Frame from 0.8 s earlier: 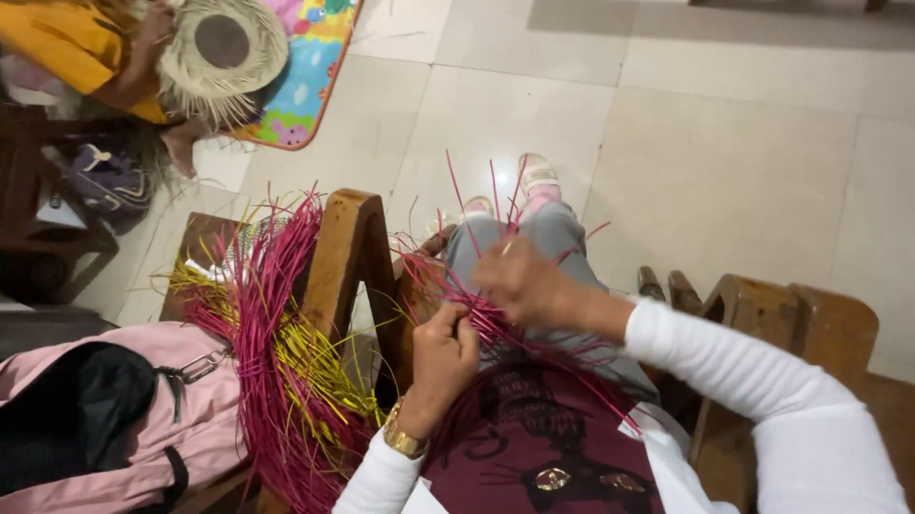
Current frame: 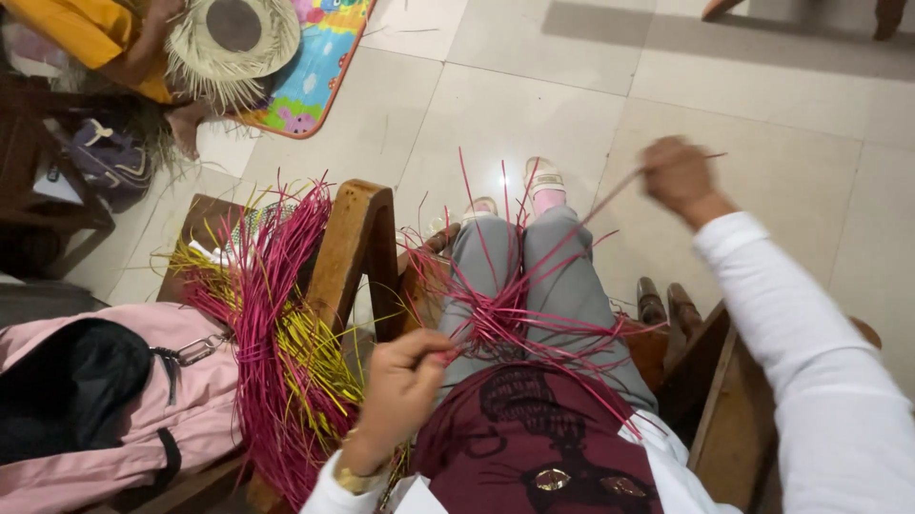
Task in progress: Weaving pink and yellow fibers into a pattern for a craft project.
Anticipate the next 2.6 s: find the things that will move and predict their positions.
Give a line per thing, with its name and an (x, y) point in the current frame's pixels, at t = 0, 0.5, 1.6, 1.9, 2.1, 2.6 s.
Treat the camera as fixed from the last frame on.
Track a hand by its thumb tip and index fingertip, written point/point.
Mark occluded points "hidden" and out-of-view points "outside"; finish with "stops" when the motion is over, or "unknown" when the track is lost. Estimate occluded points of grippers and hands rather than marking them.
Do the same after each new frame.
single pink fiber strand: (575, 231) (495, 294) (625, 137) (405, 138) (448, 179) (468, 261)
left hand: (436, 356)/(457, 351) (477, 314)/(487, 310) (403, 304)/(409, 299) (483, 262)/(487, 262) (460, 256)/(468, 262) (403, 291)/(416, 289)
right hand: (661, 175)/(657, 174) (518, 266)/(511, 274) (660, 159)/(650, 162) (500, 270)/(502, 273) (502, 275)/(498, 274) (566, 225)/(563, 228)

